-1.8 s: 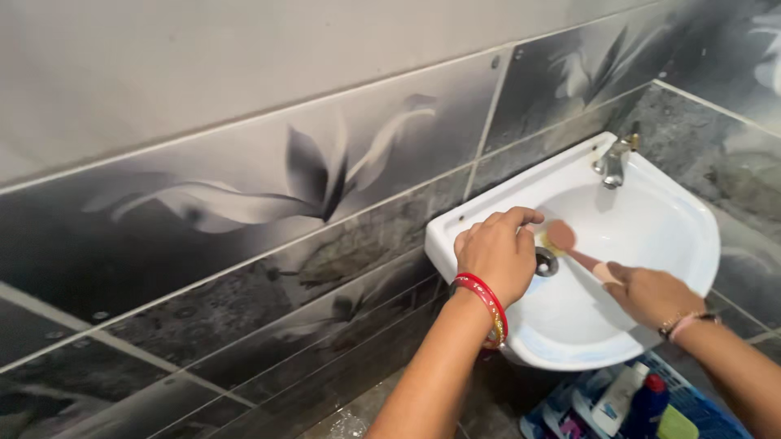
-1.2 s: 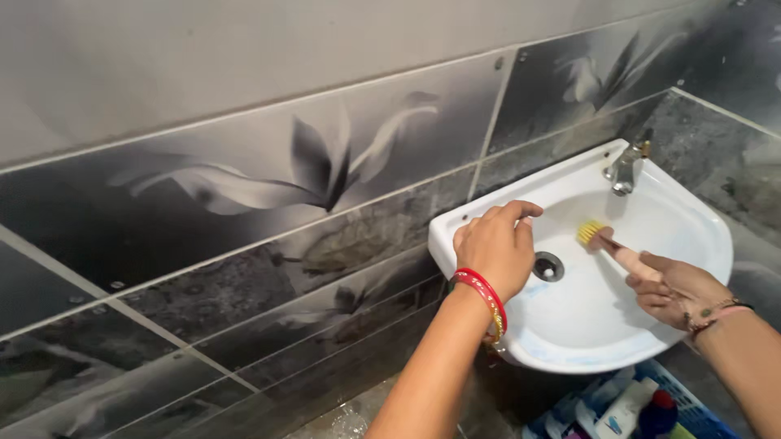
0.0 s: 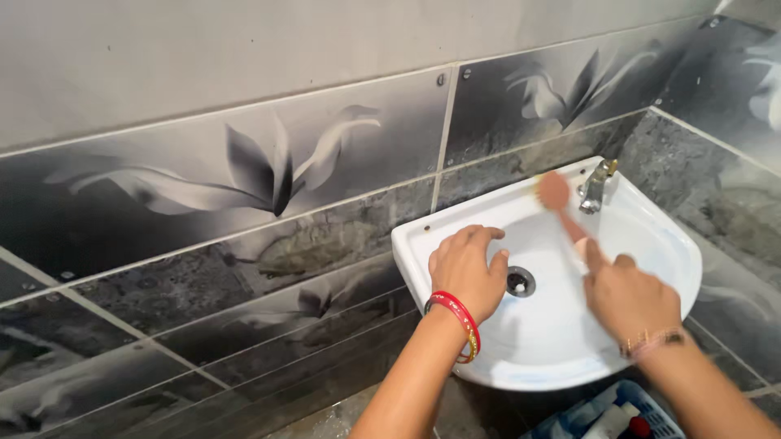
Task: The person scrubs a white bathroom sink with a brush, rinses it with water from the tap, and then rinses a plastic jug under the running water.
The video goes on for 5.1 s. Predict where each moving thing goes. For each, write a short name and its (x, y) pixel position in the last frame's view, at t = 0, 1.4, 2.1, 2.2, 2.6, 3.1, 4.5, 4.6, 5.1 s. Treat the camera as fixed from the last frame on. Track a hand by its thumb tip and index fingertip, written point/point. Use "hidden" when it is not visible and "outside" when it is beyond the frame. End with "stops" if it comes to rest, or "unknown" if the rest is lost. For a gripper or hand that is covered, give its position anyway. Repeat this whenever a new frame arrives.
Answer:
pink long-handled scrub brush with yellow bristles: (575, 230) (559, 348) (708, 277) (710, 266) (681, 219) (674, 346) (541, 293) (536, 319) (535, 270)
left hand: (503, 256)/(500, 236) (518, 262)/(522, 247) (578, 268)/(578, 254) (588, 267)/(586, 255) (600, 274)/(599, 263) (578, 269)/(582, 257) (442, 260)/(455, 248) (443, 264)/(454, 250) (462, 249)/(473, 239)
right hand: (589, 281)/(588, 244) (591, 371)/(589, 359) (751, 302)/(727, 277) (759, 303)/(742, 266) (718, 266)/(722, 243) (722, 359)/(729, 350) (562, 341)/(573, 320) (560, 375)/(572, 329) (573, 325)/(579, 284)

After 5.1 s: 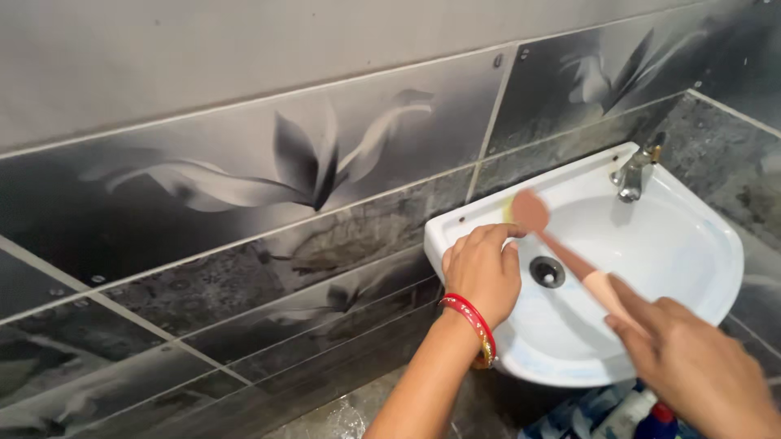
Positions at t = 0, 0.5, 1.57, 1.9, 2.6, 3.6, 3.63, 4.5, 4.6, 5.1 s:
pink long-handled scrub brush with yellow bristles: (578, 267) (588, 260) (596, 244) (554, 301) (696, 294) (614, 271) (628, 268) (645, 341) (690, 301) (698, 293)
left hand: (511, 247)/(522, 236) (542, 239)/(552, 230) (555, 231)/(569, 224) (559, 233)/(574, 228) (593, 262)/(598, 256) (567, 242)/(571, 234) (566, 243)/(571, 234) (598, 255)/(609, 248) (605, 260)/(613, 250) (635, 270)/(635, 258)
right hand: (623, 325)/(625, 282) (626, 315)/(622, 276) (608, 298)/(614, 260) (569, 364)/(571, 312) (713, 327)/(719, 327) (656, 287)/(633, 300) (657, 285)/(636, 298) (694, 377)/(688, 352) (734, 355)/(734, 333) (742, 320)/(716, 300)

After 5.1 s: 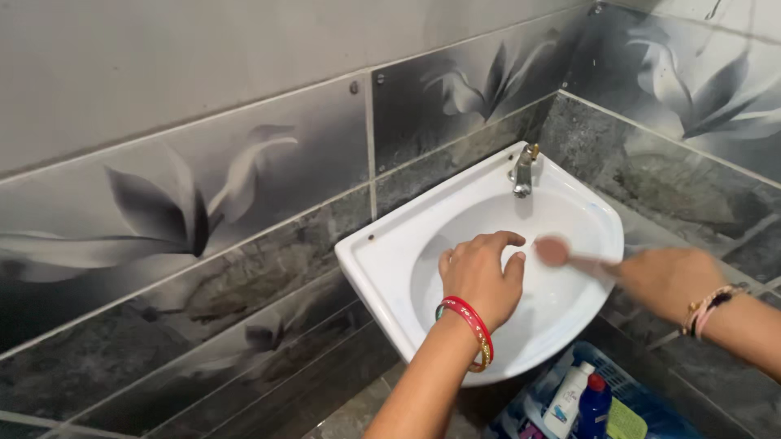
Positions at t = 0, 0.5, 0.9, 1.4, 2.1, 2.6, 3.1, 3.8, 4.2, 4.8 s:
pink long-handled scrub brush with yellow bristles: (592, 266) (614, 221) (622, 197) (666, 245) (498, 323) (488, 309) (490, 325) (583, 295) (641, 225) (631, 212)
left hand: (518, 259)/(519, 247) (549, 241)/(547, 230) (560, 237)/(557, 226) (532, 239)/(532, 227) (471, 241)/(475, 227) (444, 239)/(451, 227) (444, 243)/(452, 233) (504, 245)/(512, 237) (540, 247)/(547, 238) (540, 242)/(544, 235)
right hand: (627, 283)/(607, 269) (669, 243)/(653, 225) (664, 226)/(657, 199) (682, 280)/(660, 248) (538, 338)/(523, 324) (529, 322)/(517, 333) (533, 336)/(525, 334) (647, 290)/(618, 283) (702, 239)/(656, 220) (656, 255)/(640, 231)

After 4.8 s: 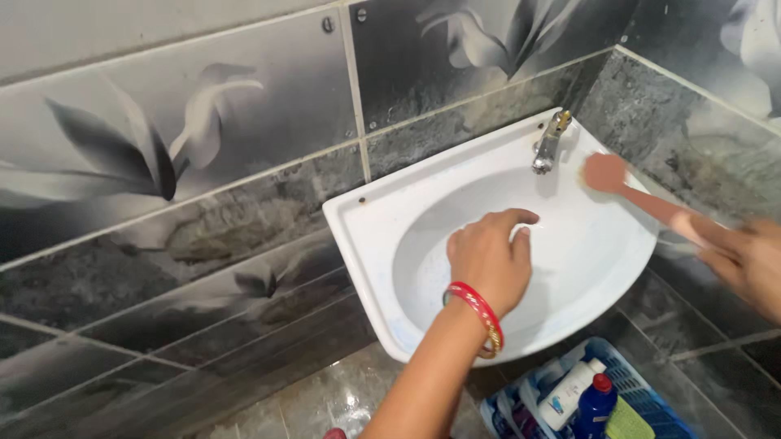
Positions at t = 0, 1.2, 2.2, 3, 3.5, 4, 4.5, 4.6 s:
pink long-handled scrub brush with yellow bristles: (659, 209) (624, 187) (626, 319) (512, 311) (506, 209) (503, 208) (502, 213) (523, 198)
left hand: (525, 232)/(534, 224) (512, 229)/(525, 222) (486, 229)/(503, 221) (366, 215)/(382, 205) (367, 211)/(383, 202) (391, 219)/(409, 210) (401, 224)/(416, 213) (402, 226)/(416, 214)
right hand: (678, 262)/(666, 232) (631, 206)/(644, 196) (661, 410)/(644, 360) (541, 342)/(549, 332) (511, 254)/(525, 223) (513, 252)/(523, 220) (517, 264)/(518, 231) (532, 242)/(537, 208)

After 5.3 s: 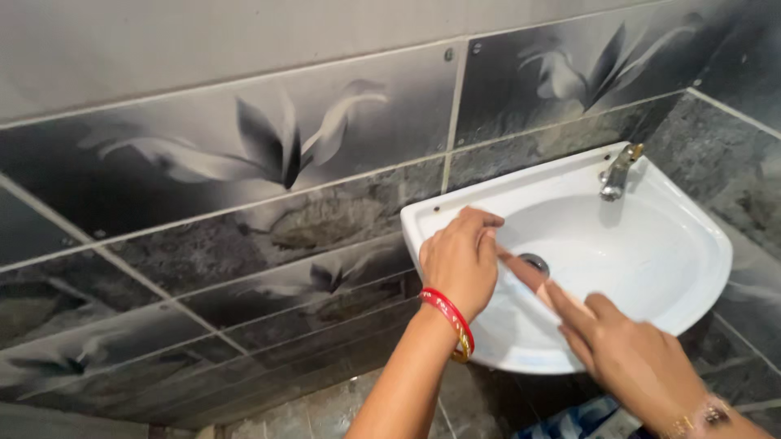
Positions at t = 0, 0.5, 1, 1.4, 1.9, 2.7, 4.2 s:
pink long-handled scrub brush with yellow bristles: (530, 274) (627, 339) (547, 287) (575, 272) (566, 320) (576, 329) (557, 322)
left hand: (487, 233)/(499, 226) (474, 228)/(486, 219) (484, 229)/(497, 217) (518, 230)/(533, 221) (552, 231)/(566, 225) (563, 237)/(575, 233) (537, 235)/(550, 230)
right hand: (572, 335)/(554, 281) (648, 366)/(623, 335) (561, 298)/(565, 286) (598, 302)/(586, 273) (609, 343)/(579, 317) (618, 351)/(614, 340) (599, 337)/(582, 327)

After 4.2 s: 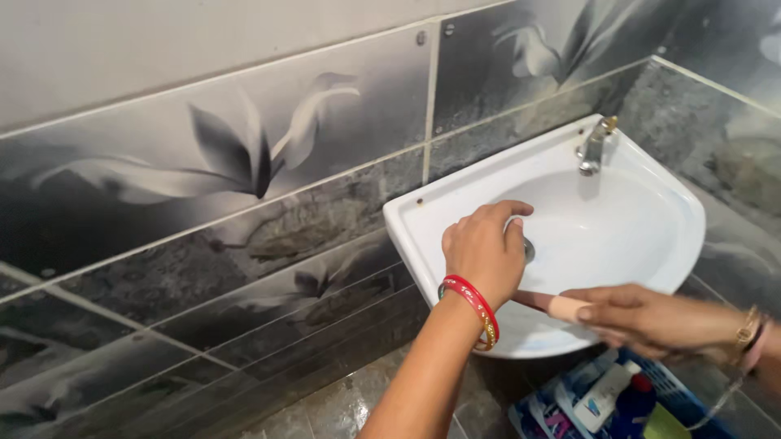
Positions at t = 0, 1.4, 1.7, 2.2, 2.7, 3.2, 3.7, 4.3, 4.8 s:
pink long-handled scrub brush with yellow bristles: (543, 302) (562, 197) (523, 242) (586, 310) (608, 289) (575, 285) (623, 237) (677, 200) (681, 181)
left hand: (515, 222)/(528, 215) (463, 197)/(479, 188) (480, 197)/(495, 188) (492, 198)/(505, 188) (501, 199)/(513, 190) (494, 196)/(509, 187) (484, 197)/(500, 187) (546, 204)/(563, 197) (593, 216)/(606, 209)
right hand: (585, 313)/(567, 304) (575, 236)/(581, 194) (550, 286)/(540, 242) (634, 328)/(620, 312) (645, 296)/(611, 281) (612, 281)/(596, 273) (647, 251)/(608, 244) (719, 247)/(703, 217) (722, 215)/(718, 184)

